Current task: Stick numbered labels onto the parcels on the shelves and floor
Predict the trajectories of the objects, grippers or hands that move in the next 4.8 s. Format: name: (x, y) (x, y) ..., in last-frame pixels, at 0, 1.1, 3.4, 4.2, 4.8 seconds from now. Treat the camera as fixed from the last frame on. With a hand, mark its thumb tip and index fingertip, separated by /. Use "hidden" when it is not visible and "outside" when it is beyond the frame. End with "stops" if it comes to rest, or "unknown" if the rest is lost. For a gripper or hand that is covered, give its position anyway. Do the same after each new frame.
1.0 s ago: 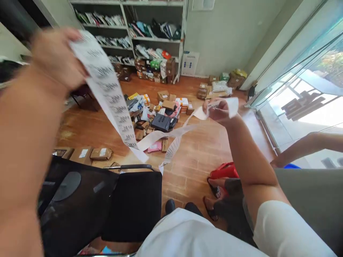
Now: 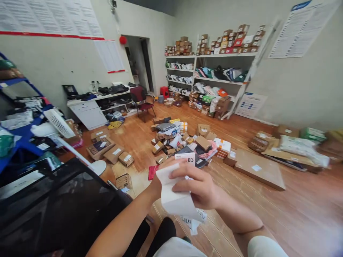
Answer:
long strip of numbered labels: (177, 191) (119, 87) (155, 67) (165, 70) (179, 74)
left hand: (182, 171)/(187, 159) (119, 79)/(120, 75) (155, 61)/(156, 60) (164, 68)/(165, 69) unknown
right hand: (178, 196)/(173, 193) (122, 86)/(122, 85) (158, 77)/(157, 79) (174, 73)/(174, 72) (187, 77)/(188, 78)

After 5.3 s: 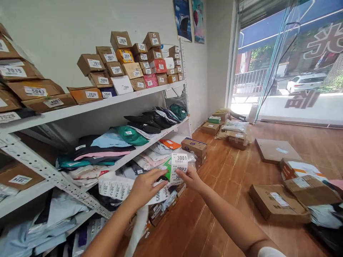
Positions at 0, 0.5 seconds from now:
long strip of numbered labels: (150, 189) (181, 148)
white label 3001: (180, 159) (183, 135)
left hand: (165, 182)/(168, 174) (181, 139)/(182, 142)
right hand: (176, 170)/(172, 168) (183, 139)/(183, 134)

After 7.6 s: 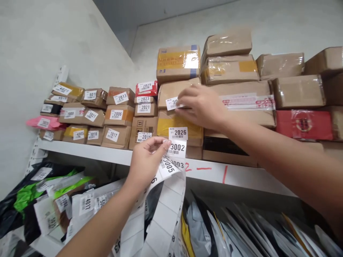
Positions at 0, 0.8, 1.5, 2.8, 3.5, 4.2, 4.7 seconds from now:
long strip of numbered labels: (163, 200) (158, 187) (160, 187) (170, 195) (161, 187) (161, 178) (161, 209)
white label 3001: (174, 103) (172, 96) (183, 95) (186, 96) stops
white label 3002: (177, 148) (181, 127) (180, 127) (183, 150) (168, 137) (174, 52) (178, 63)
white label 3003: (177, 165) (179, 151) (180, 140) (183, 164) (170, 151) (172, 138) (166, 203)
left hand: (172, 141)/(170, 142) (175, 120)/(175, 121) (174, 121)/(173, 121) (178, 147)/(176, 142) (167, 135)/(167, 133) (168, 142)/(163, 153) (155, 198)/(146, 208)
right hand: (176, 113)/(178, 108) (176, 96)/(178, 98) (183, 107)/(185, 101) (180, 145)/(177, 142) (168, 134)/(170, 132) (176, 51)/(179, 48) (173, 71)/(174, 60)

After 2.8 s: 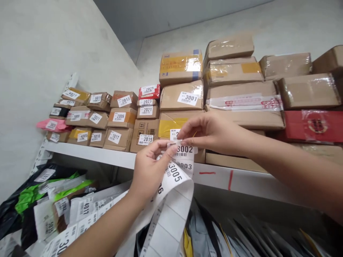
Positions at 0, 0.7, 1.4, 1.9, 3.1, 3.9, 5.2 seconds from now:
long strip of numbered labels: (169, 200) (160, 190) (160, 181) (159, 216) (254, 242) (240, 251) (287, 245)
white label 3002: (183, 151) (172, 137) (179, 55) (182, 64) (185, 63) stops
white label 3003: (183, 166) (170, 152) (172, 139) (165, 209) (249, 192) (258, 152) (259, 148)
white label 3004: hidden hidden (180, 154) hidden (240, 217) (236, 202) (250, 99)
white label 3005: hidden hidden (174, 166) hidden (246, 251) (236, 231) (268, 163)
white label 3006: hidden hidden hidden hidden hidden outside (274, 190)
left hand: (178, 147)/(176, 143) (167, 135)/(168, 134) (168, 143)/(163, 155) (153, 203)/(143, 214) (246, 202)/(240, 208) (235, 207)/(225, 226) (261, 168)/(258, 183)
right hand: (180, 145)/(178, 142) (168, 134)/(170, 132) (177, 54)/(180, 51) (174, 73)/(175, 64) (261, 190)/(254, 191) (262, 145)/(259, 146) (251, 99)/(255, 94)

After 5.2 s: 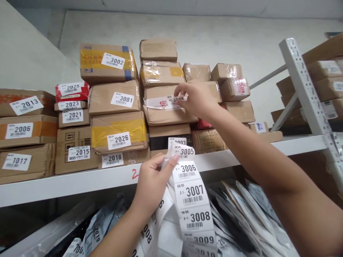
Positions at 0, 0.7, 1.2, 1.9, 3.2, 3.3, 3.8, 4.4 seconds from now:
long strip of numbered labels: (188, 207) (180, 195) (176, 194) (180, 182) (176, 174) (177, 182) (163, 180) (154, 178)
white label 3005: (184, 151) (167, 134) (162, 133) (161, 95) (165, 75) (165, 75) (165, 75) hidden
white label 3006: (185, 171) (173, 149) (169, 146) (172, 126) (154, 104) (158, 56) (160, 52) hidden
left hand: (178, 157)/(178, 169) (164, 137)/(166, 146) (167, 138)/(168, 140) (173, 137)/(170, 141) (162, 134)/(161, 135) (165, 140)/(163, 143) (153, 148)/(152, 149) (145, 154)/(145, 154)
right hand: (175, 102)/(176, 97) (171, 138)/(170, 132) (165, 135)/(165, 129) (167, 88)/(166, 88) (154, 95)/(156, 94) (164, 51)/(161, 51) (166, 50)/(164, 36) (135, 60)/(167, 44)

